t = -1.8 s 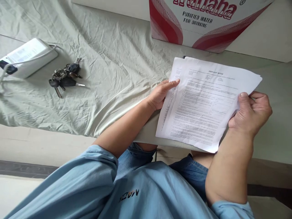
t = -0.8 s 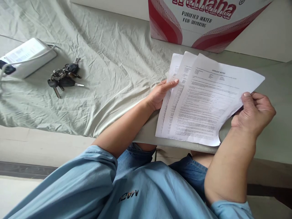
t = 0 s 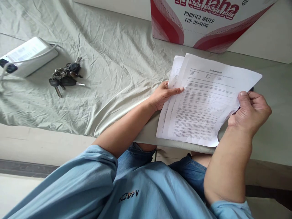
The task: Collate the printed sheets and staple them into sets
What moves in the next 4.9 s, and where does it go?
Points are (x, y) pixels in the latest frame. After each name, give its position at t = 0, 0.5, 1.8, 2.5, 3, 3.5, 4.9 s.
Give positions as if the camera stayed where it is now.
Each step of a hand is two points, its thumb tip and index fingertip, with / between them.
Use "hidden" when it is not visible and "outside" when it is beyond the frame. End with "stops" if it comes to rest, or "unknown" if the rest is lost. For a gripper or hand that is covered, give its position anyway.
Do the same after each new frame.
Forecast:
stack of printed white sheets: (204, 99) (197, 54) (219, 91) (219, 92) (224, 86) (220, 72) (195, 119)
left hand: (189, 86)/(185, 87) (162, 59)/(166, 62) (167, 69)/(164, 66) (168, 76)/(168, 72) (177, 80)/(169, 83) (173, 71)/(169, 81) (172, 87)/(174, 83)
right hand: (239, 94)/(243, 95) (235, 102)/(225, 95) unknown

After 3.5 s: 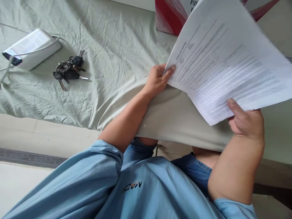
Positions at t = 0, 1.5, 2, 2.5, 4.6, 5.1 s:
stack of printed white sheets: (226, 66) (197, 116) (200, 114) (200, 118) (210, 100) (210, 100)
left hand: (177, 64)/(172, 76) (175, 83)/(177, 78) (182, 77)/(188, 69) (176, 80)/(189, 70) (186, 61)/(188, 78) (190, 71)/(188, 79)

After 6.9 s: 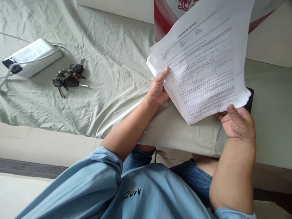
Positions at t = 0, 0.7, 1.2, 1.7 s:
stack of printed white sheets: (203, 64) (231, 78) (222, 98) (222, 75)
left hand: (166, 62)/(174, 63) (175, 88)/(168, 80) (173, 99)/(168, 89) (171, 79)/(164, 85)
right hand: (226, 104)/(226, 95) (237, 109)/(248, 99) (232, 113)/(249, 98) (221, 112)/(234, 96)

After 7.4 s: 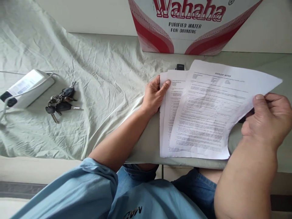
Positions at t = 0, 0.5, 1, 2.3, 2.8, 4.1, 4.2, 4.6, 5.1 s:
stack of printed white sheets: (208, 111) (201, 114) (201, 114) (199, 81) (223, 52) (228, 84) (228, 80) (231, 78) (207, 110)
left hand: (171, 77)/(168, 84) (168, 74)/(169, 78) (170, 81)/(175, 90) (160, 71)/(162, 73) (164, 76)/(163, 69) (171, 92)/(166, 85) (174, 95)/(168, 88) (176, 84)/(169, 92) (180, 93)/(170, 98)

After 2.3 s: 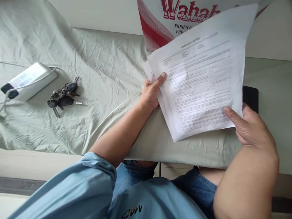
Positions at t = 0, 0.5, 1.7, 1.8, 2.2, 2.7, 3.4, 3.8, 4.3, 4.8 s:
stack of printed white sheets: (201, 82) (226, 56) (229, 87) (228, 83) (232, 81) (207, 110) (201, 132) (199, 130) stops
left hand: (164, 71)/(165, 73) (168, 76)/(166, 69) (174, 92)/(169, 85) (177, 95)/(170, 88) (179, 84)/(171, 92) (183, 93)/(172, 98) (174, 97)/(174, 95) (172, 92)/(174, 93) (171, 92)/(176, 93) (177, 92)/(189, 88)
right hand: (224, 106)/(226, 101) (247, 107)/(252, 105) (244, 117)/(265, 95) (239, 116)/(268, 91) (237, 111)/(252, 96) (241, 113)/(245, 107) (223, 114)/(222, 118) (220, 112)/(220, 116) (219, 112)/(219, 115) (221, 111)/(221, 115)

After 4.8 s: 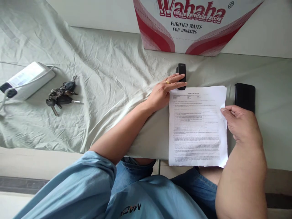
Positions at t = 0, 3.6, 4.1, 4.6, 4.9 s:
stack of printed white sheets: (198, 126) (192, 117) (190, 117) (190, 112) (191, 82)
left hand: (174, 90)/(186, 86) (171, 71)/(173, 90) (172, 72)/(173, 93) (171, 71)/(171, 89) (147, 57)/(162, 65)

